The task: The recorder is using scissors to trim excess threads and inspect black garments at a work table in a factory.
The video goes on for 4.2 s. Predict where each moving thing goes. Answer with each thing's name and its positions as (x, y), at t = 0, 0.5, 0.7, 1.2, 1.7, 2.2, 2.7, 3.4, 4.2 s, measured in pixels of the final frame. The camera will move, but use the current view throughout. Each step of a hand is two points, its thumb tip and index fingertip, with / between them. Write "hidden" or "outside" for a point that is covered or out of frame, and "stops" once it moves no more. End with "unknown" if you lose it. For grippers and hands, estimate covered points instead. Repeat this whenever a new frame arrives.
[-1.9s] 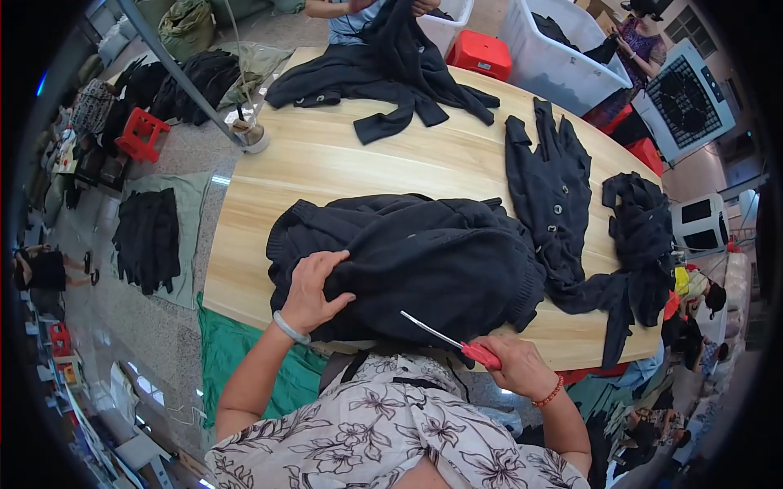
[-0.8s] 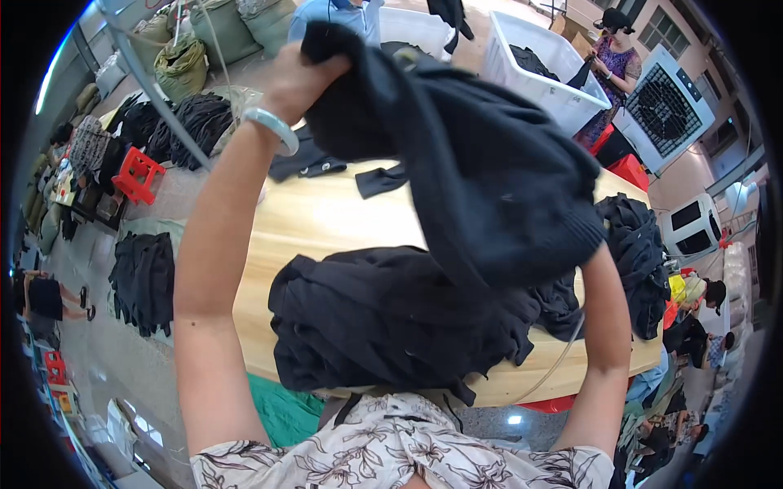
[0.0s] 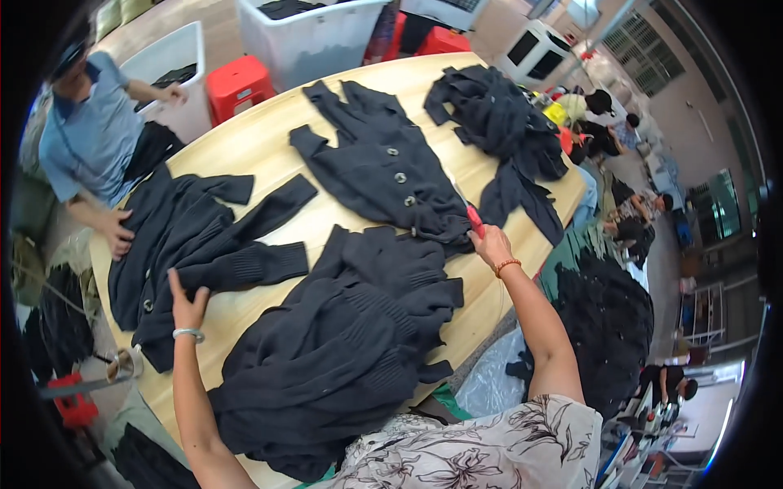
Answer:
red-handled thread trimmer: (472, 216) (462, 208) (471, 199) (489, 179) (426, 190) (517, 226) (431, 320) (462, 230) (477, 268)
black buttoned cardigan: (214, 271) (187, 296) stops
black buttoned cardigan: (385, 171) (385, 171) (385, 171) (421, 164) (294, 230) (345, 343) (321, 344) (324, 358) (316, 343)
left hand: (202, 290)/(173, 269) (420, 276)/(407, 251) (468, 272)/(439, 218) (489, 201)/(484, 185) (154, 258)/(159, 205) (135, 383)/(124, 357) (391, 399)/(351, 372) outside/(269, 486) (423, 322)/(408, 296)
right hand: (468, 233)/(477, 237) (464, 233)/(471, 220) (475, 228)/(478, 226) (477, 223)/(483, 193) (439, 228)/(439, 214) (517, 288)/(511, 255) (464, 367)/(448, 345) (478, 280)/(464, 269) (503, 271)/(491, 262)

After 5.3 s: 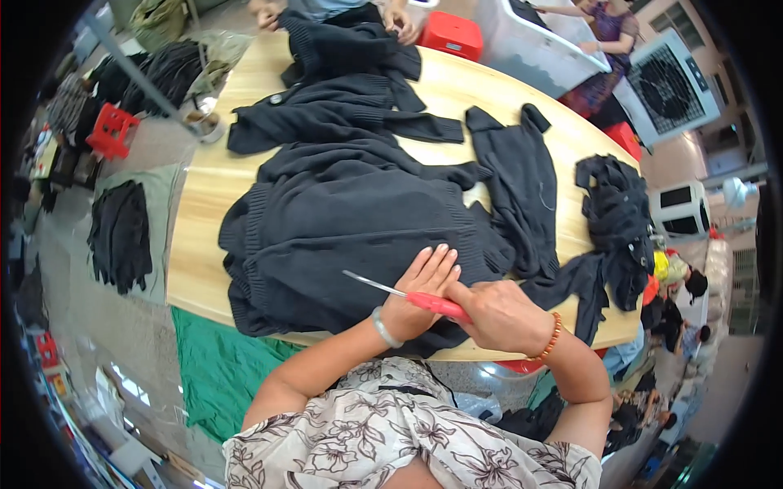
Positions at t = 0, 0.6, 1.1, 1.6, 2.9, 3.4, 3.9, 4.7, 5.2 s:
red-handled thread trimmer: (422, 300) (350, 245) (441, 157) (488, 146) (540, 252) (464, 335) (403, 341) (463, 345) (493, 349)
black buttoned cardigan: (355, 244) (363, 246) (367, 253) (383, 266) (387, 246) (382, 246) (387, 238) (374, 234) (369, 233)
left hand: (447, 304)/(456, 267) (237, 224)/(239, 216) (278, 181)/(272, 182) (365, 170)/(357, 169) (297, 293)/(312, 279) (310, 297)/(309, 287) (327, 302)/(319, 290) (400, 288)/(408, 277) (439, 290)/(458, 273)
right hand: (457, 317)/(461, 300) (373, 264)/(390, 250) (443, 177)/(456, 190) (481, 168)/(486, 184) (541, 283)/(549, 262) (472, 352)/(478, 337) (417, 357)/(418, 339) (473, 363)/(476, 349) (494, 366)/(499, 351)

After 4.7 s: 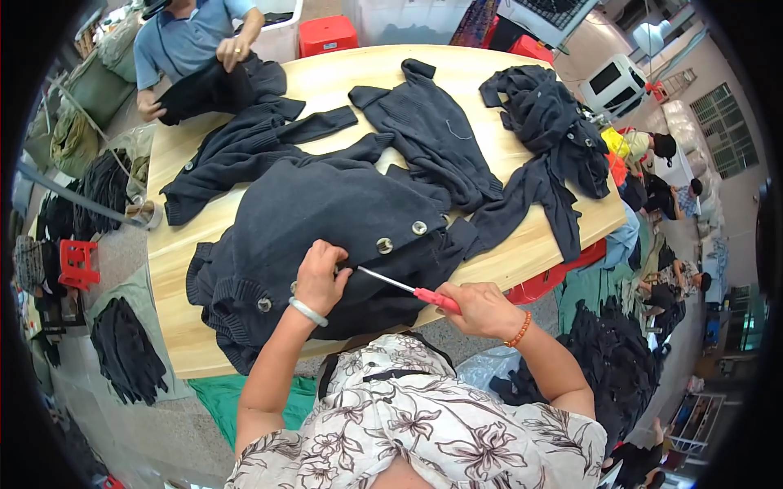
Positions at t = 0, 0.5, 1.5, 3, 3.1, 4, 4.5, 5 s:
red-handled thread trimmer: (426, 295) (459, 286) (489, 284) (462, 263) (459, 264) (388, 312) (392, 319) (403, 329)
black buttoned cardigan: (321, 238) (329, 235) (349, 231) (322, 252) (318, 254) (286, 256) (306, 251) (307, 252)
left hand: (345, 269)/(345, 255) (382, 255)/(389, 231) (439, 240)/(445, 216) (273, 288)/(260, 294) (272, 289)/(262, 295) (276, 323)/(260, 325) (250, 320)/(243, 320) (234, 291)/(242, 292)
right hand: (444, 308)/(442, 293) (470, 303)/(468, 287) (498, 298)/(497, 288) (462, 274)/(452, 265) (459, 276)/(448, 267) (390, 324)/(376, 314) (397, 324)/(382, 317) (413, 339)/(398, 328)

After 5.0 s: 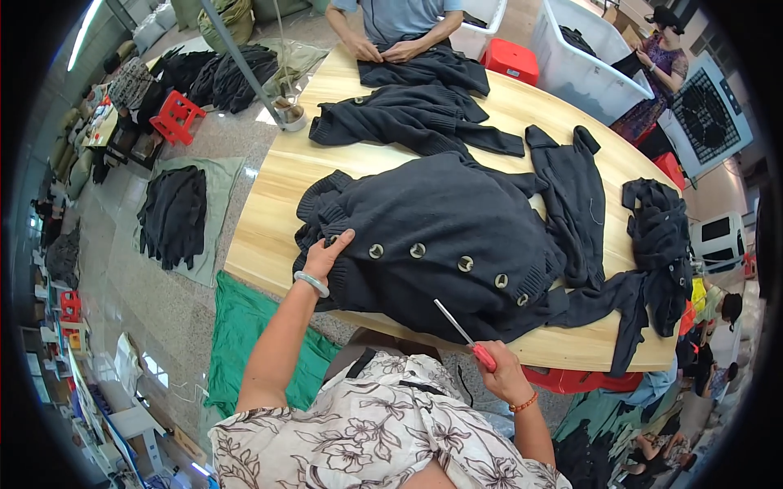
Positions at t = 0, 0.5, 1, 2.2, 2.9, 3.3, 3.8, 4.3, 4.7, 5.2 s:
red-handled thread trimmer: (478, 350) (373, 363) hidden (523, 260) (570, 272) (559, 228) (561, 304) (477, 284) (444, 277) (386, 249)
black buttoned cardigan: (428, 238) (462, 238) (533, 97) (406, 131) stops
black buttoned cardigan: hidden hidden (428, 197) (423, 243) (405, 258) (421, 252) (425, 241) stops
left hand: (347, 230)/(348, 236) (464, 131)/(478, 139) outside (337, 207)/(357, 188) (264, 235)/(271, 237) (308, 215)/(310, 214) (490, 291)/(514, 257) (490, 285)/(511, 261) (403, 264)/(392, 216) (344, 242)/(339, 213)
right hand: (480, 362)/(475, 347) (393, 376)/(378, 327) (622, 180)/(627, 154) (497, 275)/(517, 271) (538, 299)/(539, 290) (551, 243)/(561, 257) (566, 324)/(571, 306) (492, 306)/(502, 296) (457, 295)/(471, 286) (396, 265)/(411, 259)

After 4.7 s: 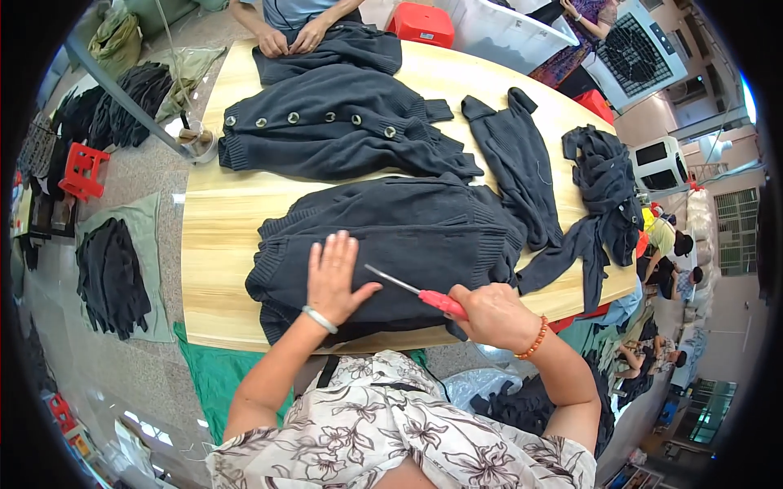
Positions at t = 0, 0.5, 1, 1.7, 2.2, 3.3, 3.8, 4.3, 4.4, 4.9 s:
red-handled thread trimmer: (432, 298) (361, 284) (436, 231) (433, 238) (453, 248) (460, 222) (456, 219) (342, 256) (317, 283) (322, 247)
black buttoned cardigan: (391, 251) (391, 251) (370, 269) (365, 266) (368, 267) (375, 261) (364, 261) (395, 231) (397, 238) (370, 307)
left hand: (377, 286)/(351, 239) (304, 277)/(290, 248) (309, 356)/(323, 329) (323, 350)/(325, 347) (269, 255)/(266, 247) (289, 252)/(292, 267) (272, 221)/(264, 232) (360, 353)/(379, 321) (373, 362)/(371, 337) (271, 347)/(261, 341)
right hand: (451, 314)/(461, 300) (379, 299)/(391, 288) (426, 245)/(448, 251) (426, 253)/(439, 257) (444, 262)/(453, 268) (461, 244)/(460, 242) (460, 242)/(457, 238) (393, 284)/(390, 270) (373, 303)/(365, 288) (378, 279)/(369, 255)

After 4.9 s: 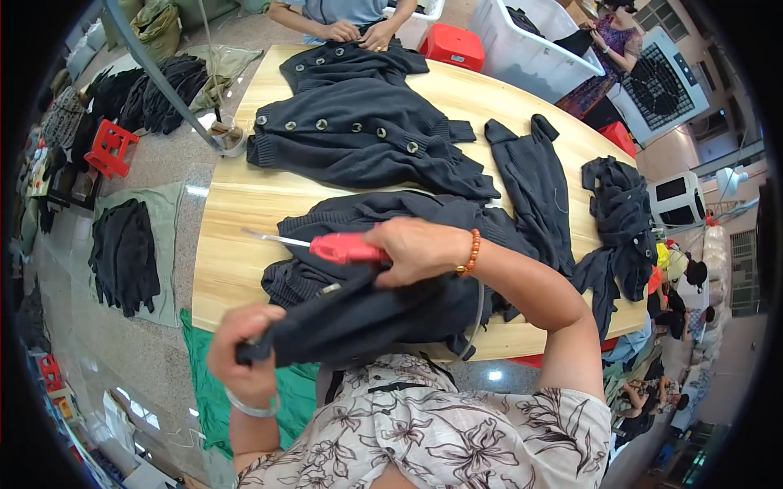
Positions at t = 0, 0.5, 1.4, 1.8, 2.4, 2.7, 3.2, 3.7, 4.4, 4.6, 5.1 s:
red-handled thread trimmer: (333, 247) (336, 237) (416, 134) (550, 195) (517, 295) (406, 341) (408, 338) (405, 344) (435, 337) (461, 338) (471, 341)
black buttoned cardigan: (373, 312) (388, 308) (380, 254) (425, 247) (397, 265) (391, 263) (391, 263) (395, 268) (410, 267) (419, 263) (433, 266)
left hand: (269, 330)/(261, 322) (267, 304)/(246, 298) (189, 246)/(166, 238) (272, 279)/(290, 256) (310, 307)/(305, 297) (307, 309)/(303, 305) (347, 304)/(343, 289) (344, 301)/(343, 297) (376, 290)/(376, 285) (407, 299)/(412, 280) (411, 283)/(410, 274)
right hand: (383, 284)/(377, 261) (375, 279)/(370, 267) (435, 167)/(436, 162) (554, 221)/(564, 202) (523, 306)/(526, 291) (427, 355)/(427, 336) (426, 354)/(422, 335) (424, 363)/(425, 345) (446, 358)/(453, 344) (470, 355)/(472, 340) (479, 357)/(483, 343)

